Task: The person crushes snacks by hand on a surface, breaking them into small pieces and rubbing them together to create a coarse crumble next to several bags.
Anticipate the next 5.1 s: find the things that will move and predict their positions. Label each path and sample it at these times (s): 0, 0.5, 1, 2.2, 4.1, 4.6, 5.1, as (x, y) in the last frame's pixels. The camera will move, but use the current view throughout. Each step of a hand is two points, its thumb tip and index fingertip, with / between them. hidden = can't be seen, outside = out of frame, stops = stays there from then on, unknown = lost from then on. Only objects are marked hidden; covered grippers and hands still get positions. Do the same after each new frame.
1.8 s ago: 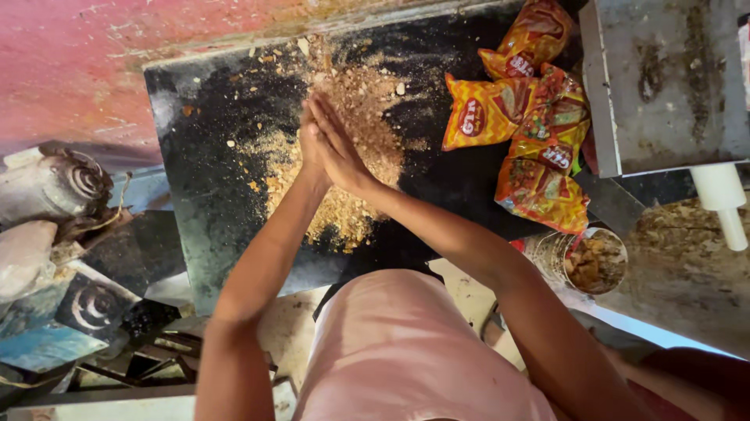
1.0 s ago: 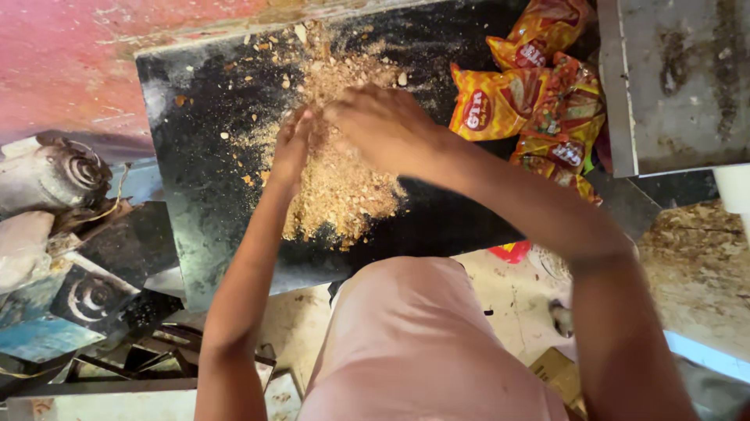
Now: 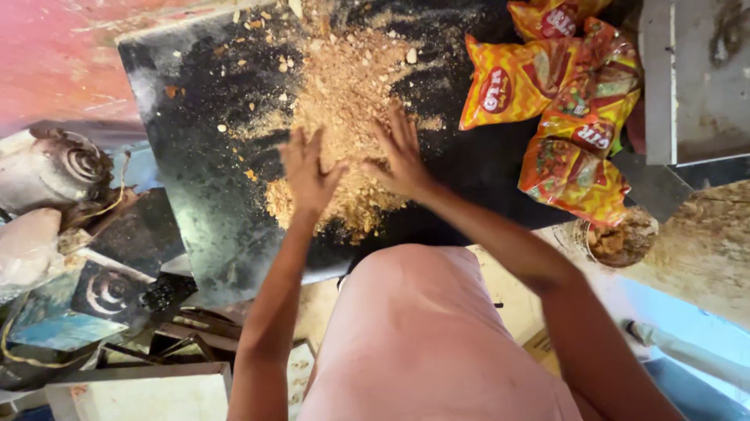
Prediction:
pile of tan snack crumbs: (342, 129) (333, 126) (332, 127) (331, 128) (341, 117) (342, 116) (332, 107)
left hand: (346, 155)/(317, 124) (289, 104)/(297, 102) (292, 99)/(315, 84) (292, 80)/(296, 74) unknown
right hand: (362, 155)/(368, 116) (336, 82)/(336, 101) (308, 96)/(304, 66) (319, 88)/(311, 60) (356, 118)/(351, 104) (371, 151)/(366, 113) (358, 146)/(351, 106)

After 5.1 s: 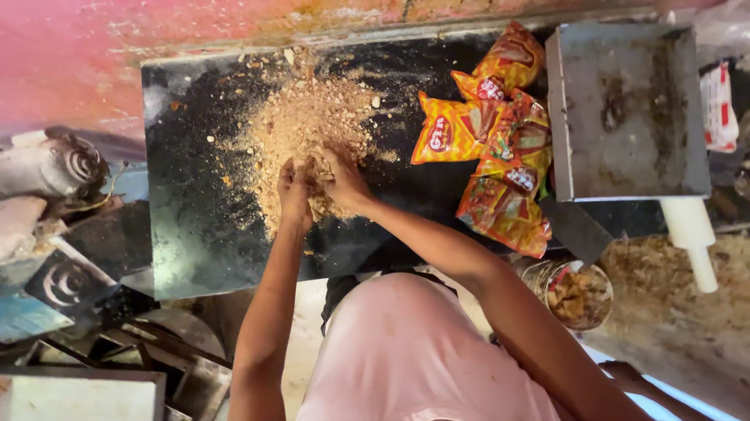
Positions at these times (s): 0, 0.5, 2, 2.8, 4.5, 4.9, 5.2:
pile of tan snack crumbs: (305, 143) (301, 147) (299, 160) (301, 170) (331, 188) (310, 171) (309, 165)
left hand: (301, 163)/(297, 158) (298, 183)/(291, 178) (284, 184)/(285, 174) (292, 170)/(303, 169) (300, 118)/(291, 125) (297, 122)/(313, 127) (287, 118)/(317, 116)
right hand: (325, 180)/(321, 144) (311, 146)/(305, 142) (331, 176)/(323, 161) (332, 178)/(326, 167) unknown

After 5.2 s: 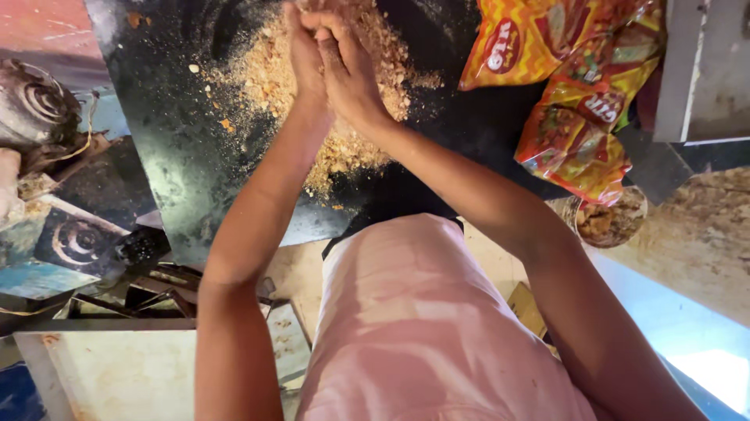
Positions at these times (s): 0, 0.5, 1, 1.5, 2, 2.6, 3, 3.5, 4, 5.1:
pile of tan snack crumbs: (328, 82) (329, 80) (327, 93) (316, 87) (313, 73) (317, 78) (324, 74) (326, 73) (336, 71) (310, 66)
left hand: (299, 11)/(339, 8) outside (330, 8)/(361, 6) (306, 6)/(338, 1) (296, 7)/outside (278, 12)/outside (334, 116)/(308, 64) (329, 69)/(313, 51) (333, 140)/(338, 111) (293, 65)/(280, 39)
right hand: (327, 25)/(319, 9) (332, 21)/(309, 1) (332, 15)/outside (311, 26)/outside (317, 49)/outside (312, 57)/outside (356, 127)/(353, 79) (352, 46)/(354, 43) (376, 138)/(356, 128) (331, 110)/(324, 93)

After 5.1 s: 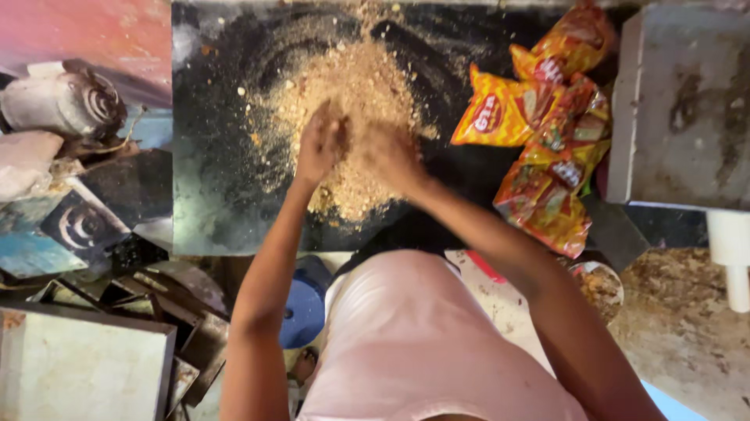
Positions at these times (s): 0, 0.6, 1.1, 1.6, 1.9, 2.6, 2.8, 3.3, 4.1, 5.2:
pile of tan snack crumbs: (349, 126) (337, 126) (341, 132) (348, 141) (349, 132) (350, 145) (355, 156) (353, 172) (369, 141) (373, 148)
left hand: (336, 124)/(329, 103) (328, 179)/(295, 156) (351, 155)/(329, 137) (324, 129)/(352, 118) (323, 118)/(346, 107) (315, 124)/(327, 99) (322, 117)/(334, 101) (327, 108)/(314, 88) (325, 117)/(357, 110) (338, 119)/(362, 106)
right hand: (360, 163)/(357, 150) (357, 128)/(347, 123) (369, 160)/(382, 130) (340, 128)/(332, 102) (334, 129)/(323, 99) (335, 143)/(321, 111) (360, 135)/(359, 95) (356, 96)/(359, 73) (347, 132)/(342, 124) (345, 131)/(333, 105)

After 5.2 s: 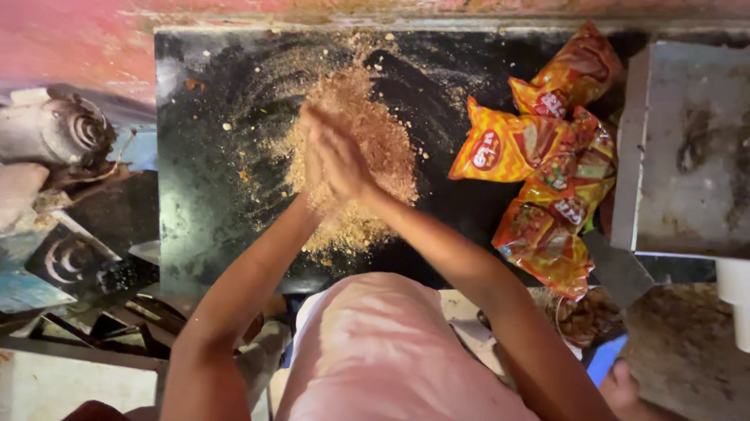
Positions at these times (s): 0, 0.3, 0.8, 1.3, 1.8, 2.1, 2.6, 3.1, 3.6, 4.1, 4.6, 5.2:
pile of tan snack crumbs: (352, 154) (344, 158) (342, 155) (332, 156) (349, 142) (366, 119) (369, 137) (358, 134) (344, 137) (351, 131) (358, 140) (353, 164)
left hand: (315, 125)/(341, 113) (298, 123)/(326, 104) (329, 118)/(320, 110) (304, 91)/(319, 76) (352, 209)/(341, 169) (366, 205)/(371, 178) (369, 124)/(358, 93) (352, 116)/(338, 102) (322, 115)/(345, 110) (301, 88)/(340, 85) (333, 64)/(321, 37) (340, 73)/(357, 91)
right hand: (321, 136)/(310, 111) (320, 152)/(311, 120) (324, 150)/(306, 114) (340, 186)/(342, 165) (380, 190)/(373, 174) (387, 210)/(381, 185) (397, 187)/(415, 149) (365, 133)/(362, 99) (335, 117)/(334, 110) (340, 131)/(332, 109) (418, 121)/(430, 101) (364, 77)/(363, 79)

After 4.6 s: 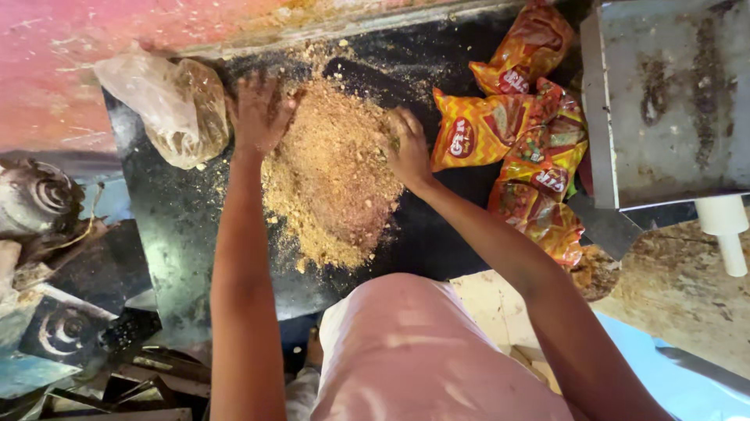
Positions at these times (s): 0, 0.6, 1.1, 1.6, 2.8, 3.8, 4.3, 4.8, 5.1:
pile of tan snack crumbs: (332, 170) (332, 193) (324, 169) (312, 177) (306, 186) (300, 190) (318, 182) (312, 164) (313, 168)
left hand: (294, 105)/(277, 83) (302, 112)/(321, 125) (279, 129)/(314, 130) (269, 148)/(306, 134) (242, 165)/(269, 150) (335, 257)/(309, 222) (313, 183)/(295, 156) (314, 207)/(312, 180) (316, 189)/(307, 168)
right hand: (383, 141)/(391, 120) (324, 112)/(324, 113) (318, 155)/(307, 138) (305, 158)/(298, 145) (285, 183)/(270, 153) (358, 236)/(346, 218) (347, 163)/(348, 159) (357, 178)/(344, 171) (355, 175)/(348, 163)

